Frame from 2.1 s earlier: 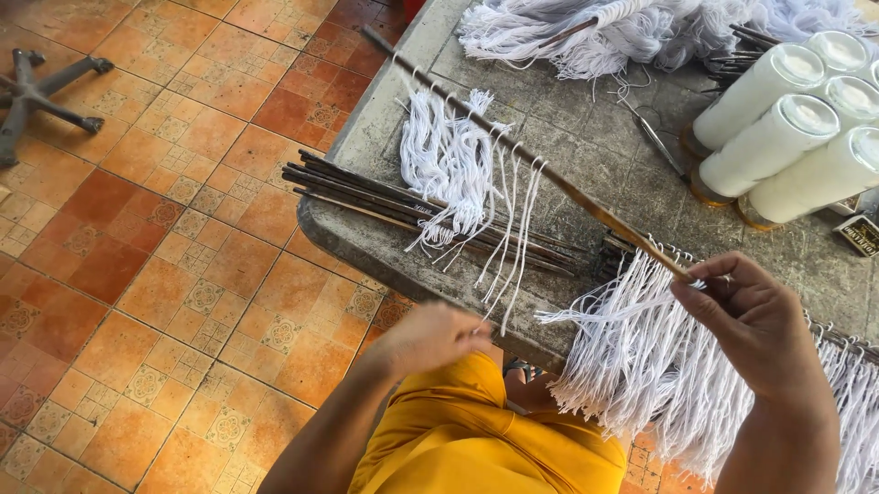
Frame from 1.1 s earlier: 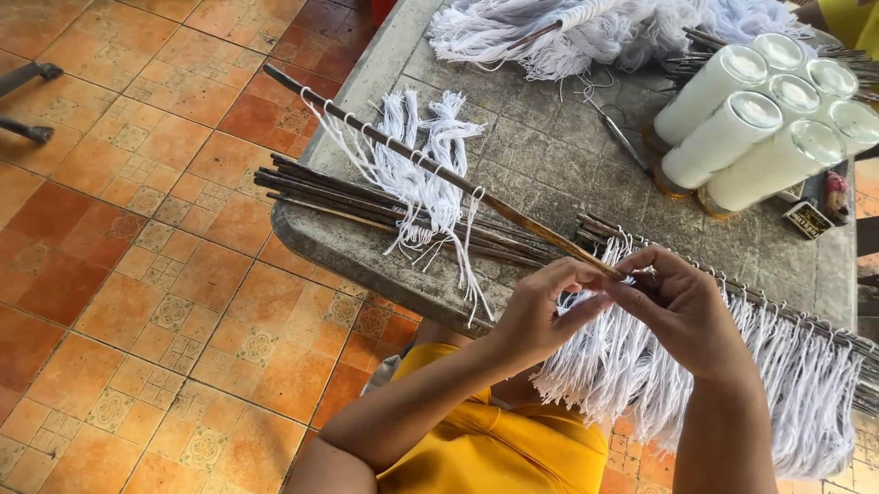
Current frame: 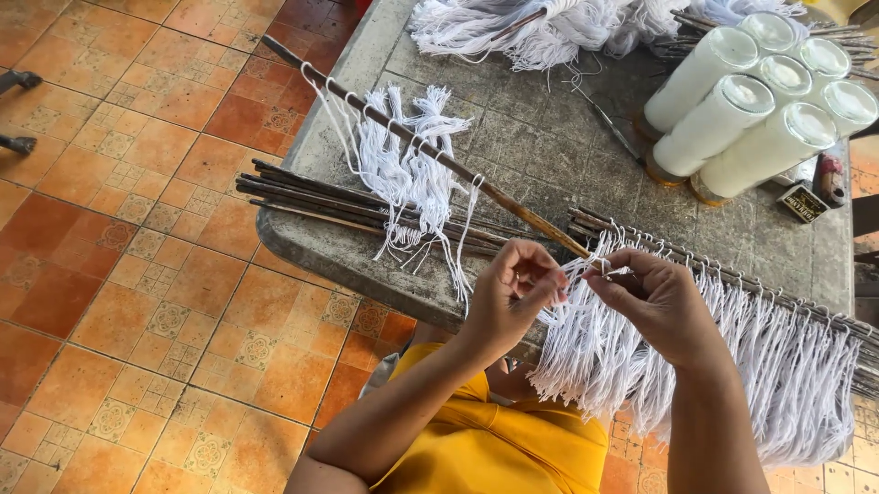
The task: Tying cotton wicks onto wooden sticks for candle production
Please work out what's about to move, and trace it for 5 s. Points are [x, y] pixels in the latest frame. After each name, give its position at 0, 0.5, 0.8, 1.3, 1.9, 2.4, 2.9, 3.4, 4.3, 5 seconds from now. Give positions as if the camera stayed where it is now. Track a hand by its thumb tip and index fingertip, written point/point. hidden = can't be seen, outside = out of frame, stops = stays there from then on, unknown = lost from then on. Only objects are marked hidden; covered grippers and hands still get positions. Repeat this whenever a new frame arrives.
brown wooden stick with white wicks: [434, 152] [436, 169] [426, 149] [419, 189] [441, 187] [453, 174] [460, 171] [461, 185] stops
left hand: [556, 278]/[551, 274] [576, 275]/[566, 265] [577, 291]/[582, 284] [509, 258]/[526, 271] [532, 259]/[533, 254] [525, 266]/[512, 225] [507, 263]/[497, 238] [491, 244]/[478, 206] [483, 243]/[485, 209] [482, 244]/[492, 212]
right hand: [591, 288]/[592, 281] [588, 290]/[591, 285] [593, 288]/[593, 268] [584, 294]/[578, 293] [591, 292]/[586, 293] [602, 289]/[595, 280] [611, 296]/[608, 285] [617, 303]/[611, 290] stops

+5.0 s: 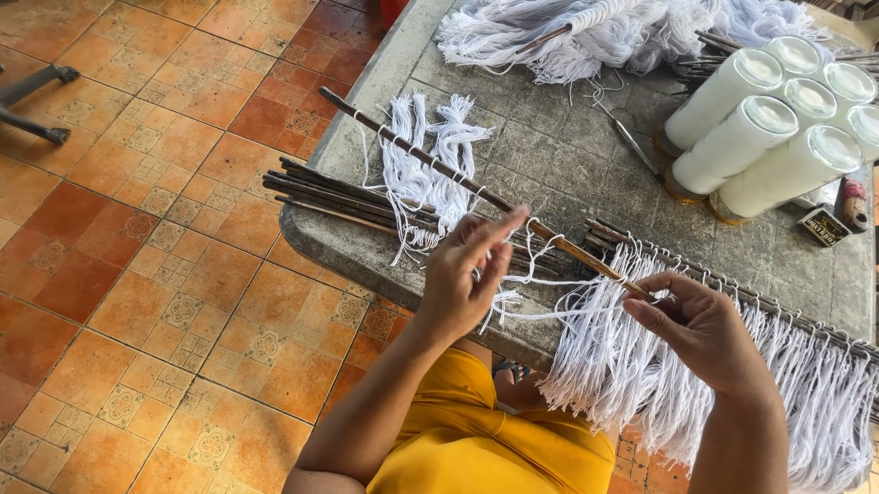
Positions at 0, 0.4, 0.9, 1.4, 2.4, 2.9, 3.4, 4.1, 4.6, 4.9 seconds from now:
brown wooden stick with white wicks: [486, 195] [489, 197] [486, 195] [486, 208] [484, 214] [483, 212] [473, 165] [480, 135] [430, 153] [436, 161]
left hand: [505, 247]/[516, 216] [490, 235]/[496, 201] [498, 225]/[501, 211] [515, 233]/[528, 209] [520, 248]/[505, 203] [506, 244]/[504, 210] [529, 277]/[531, 261] [471, 325]/[460, 345] [567, 260]/[547, 232] [519, 235]/[533, 233]
right hand: [632, 313]/[625, 301] [634, 313]/[627, 301] [636, 315]/[630, 299] [634, 320]/[626, 304] [629, 316]/[623, 304] [629, 314]/[622, 302] [663, 282]/[648, 265] [701, 208]/[667, 222] [627, 259]/[614, 252] [619, 267]/[608, 257]

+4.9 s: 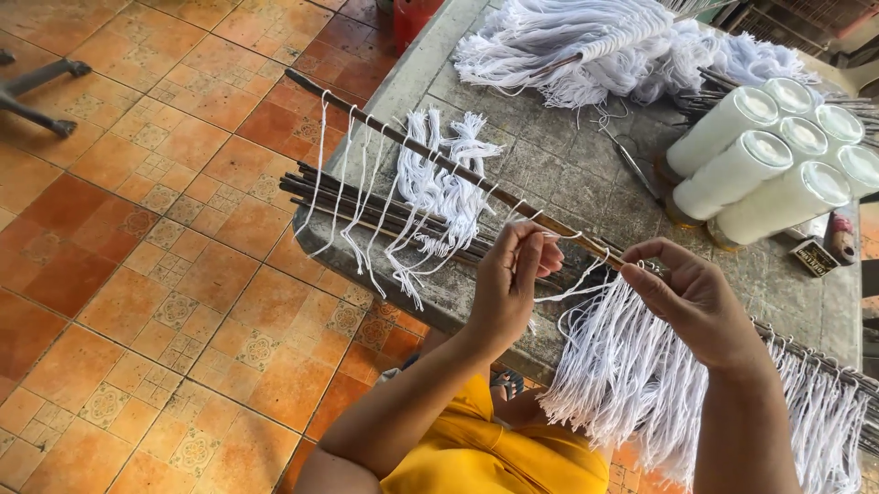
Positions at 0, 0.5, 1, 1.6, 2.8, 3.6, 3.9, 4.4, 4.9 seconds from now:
brown wooden stick with white wicks: [460, 172] [466, 184] [517, 169] [529, 206] [520, 211] [525, 216] stops
left hand: [539, 245]/[552, 244] [562, 263]/[584, 279] [498, 371]/[486, 390] [506, 250]/[494, 194] [572, 312]/[578, 248] [453, 215]/[426, 167] [447, 219]/[429, 175] [503, 257]/[493, 202] [569, 299]/[574, 241]
right hand: [631, 281]/[620, 271] [652, 262]/[622, 269] [715, 269]/[680, 265] [715, 298]/[688, 295] [697, 296]/[673, 293] [699, 301]/[676, 298] [694, 300]/[672, 297] [696, 301]/[673, 296] [701, 307]/[679, 304]

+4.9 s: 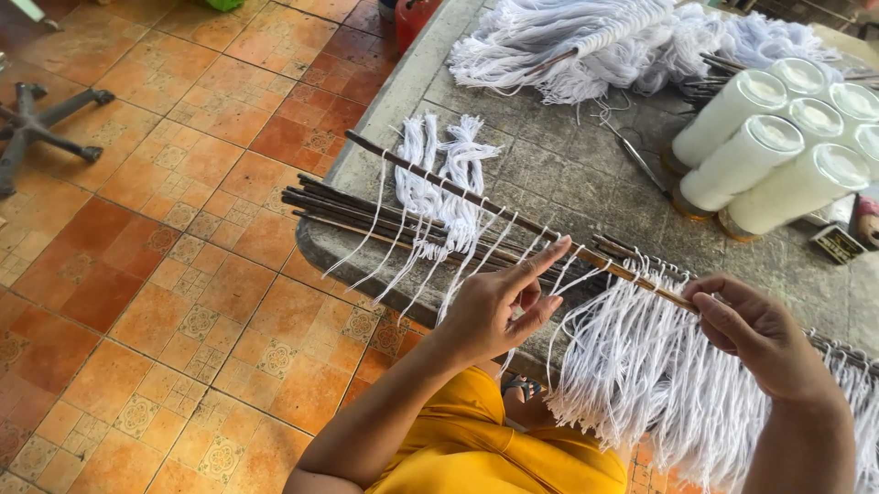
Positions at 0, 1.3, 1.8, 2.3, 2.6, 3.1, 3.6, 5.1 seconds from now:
brown wooden stick with white wicks: [523, 222] [822, 400] [792, 352] [755, 313] [754, 310] [758, 306] [747, 304] [742, 309]
left hand: [558, 304]/[557, 245] [768, 359]/[786, 351] [732, 327]/[737, 319] [726, 300]/[725, 295] [713, 293]/[722, 281] [724, 286]/[723, 281] [714, 284]/[713, 278] [436, 263]/[429, 252]
right hand: [702, 306]/[679, 303] outside [779, 387]/[802, 385] outside [745, 486]/outside [838, 331]/[834, 326] [809, 325]/[806, 311] [482, 272]/[484, 252]

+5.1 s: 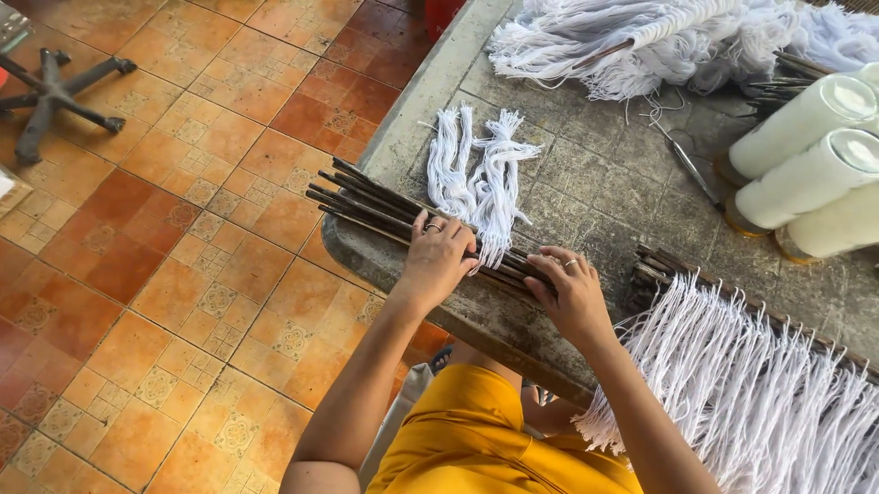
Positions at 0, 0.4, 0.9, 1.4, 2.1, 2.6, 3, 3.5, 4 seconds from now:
dark wooden stick with white wicks: [460, 240] [443, 223] [524, 133] [572, 206] [573, 198] [576, 189] [560, 219] [560, 240] [578, 259]
left hand: [477, 266]/[471, 254] [487, 242]/[480, 235] [492, 216]/[485, 208] [653, 371]/[662, 341] [663, 324]/[671, 321] [686, 346]/[680, 331] [657, 316]/[660, 317] [701, 365]/[702, 329] [572, 267]/[597, 283]
right hand: [528, 281]/[530, 259] [568, 283]/[565, 266] [701, 308]/[675, 286] [685, 326]/[690, 304] [704, 341]/[700, 324] [692, 342]/[689, 323] [690, 351]/[681, 338] [689, 367]/[688, 345] [712, 386]/[710, 369]

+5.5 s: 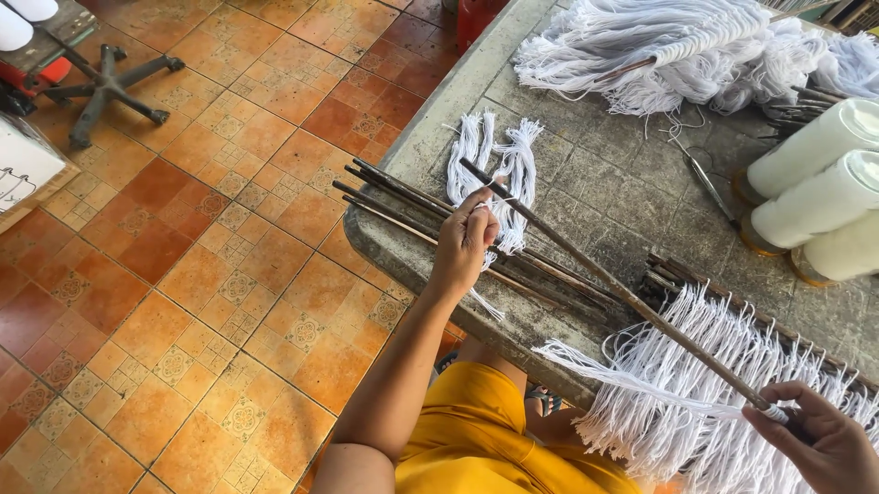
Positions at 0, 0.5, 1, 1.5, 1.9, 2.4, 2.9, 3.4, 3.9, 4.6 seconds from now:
dark wooden stick with white wicks: [622, 291] [668, 252] [582, 191] [588, 203] [597, 180] [589, 169] [586, 181] [572, 216] [547, 234] [571, 241]
left hand: [481, 209]/[507, 198] [440, 270]/[450, 287] [712, 376]/[722, 342] [684, 331]/[693, 331] [704, 362]/[709, 359] [704, 358]/[696, 352] [678, 341]/[691, 345] [642, 304]/[658, 311] [671, 365]/[654, 365] [580, 275]/[590, 281]
right hand: [751, 421]/[754, 409] [786, 403]/[777, 391] [715, 359]/[709, 356] [716, 362]/[716, 341] [710, 353]/[710, 348] [718, 355]/[710, 354] [704, 353]/[703, 354] [694, 359]/[691, 361] [669, 349]/[669, 368] [695, 365]/[685, 372]

